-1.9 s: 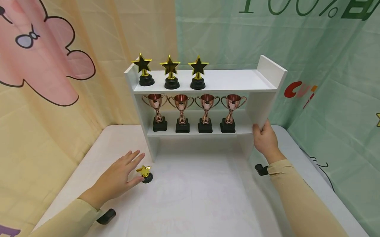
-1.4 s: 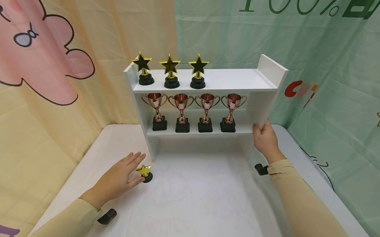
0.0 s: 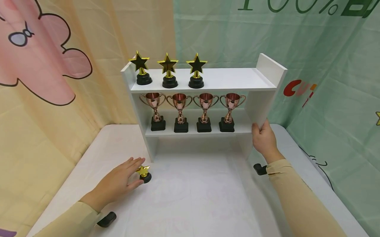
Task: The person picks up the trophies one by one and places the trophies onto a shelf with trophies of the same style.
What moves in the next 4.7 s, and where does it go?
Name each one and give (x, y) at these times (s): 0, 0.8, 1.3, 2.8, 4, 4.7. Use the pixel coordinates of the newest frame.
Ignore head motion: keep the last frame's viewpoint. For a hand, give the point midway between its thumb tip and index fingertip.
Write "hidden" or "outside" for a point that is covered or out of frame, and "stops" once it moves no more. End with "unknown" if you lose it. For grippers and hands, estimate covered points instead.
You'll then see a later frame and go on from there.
gold star trophy with black base: (144, 174) (144, 174) (144, 174) (145, 174) (147, 173) (153, 170)
left hand: (141, 172) (140, 171) (140, 170) (141, 170) (144, 167) (151, 163)

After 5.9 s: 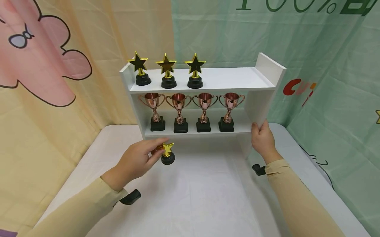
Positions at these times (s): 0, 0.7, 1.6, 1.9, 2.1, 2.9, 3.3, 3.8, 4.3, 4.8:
gold star trophy with black base: (168, 153) (181, 141) (201, 120) (207, 109) (211, 101) (223, 80) (226, 75) (227, 73) stops
left hand: (165, 147) (179, 135) (200, 110) (206, 97) (211, 89) (226, 66) (230, 61) (232, 58) stops

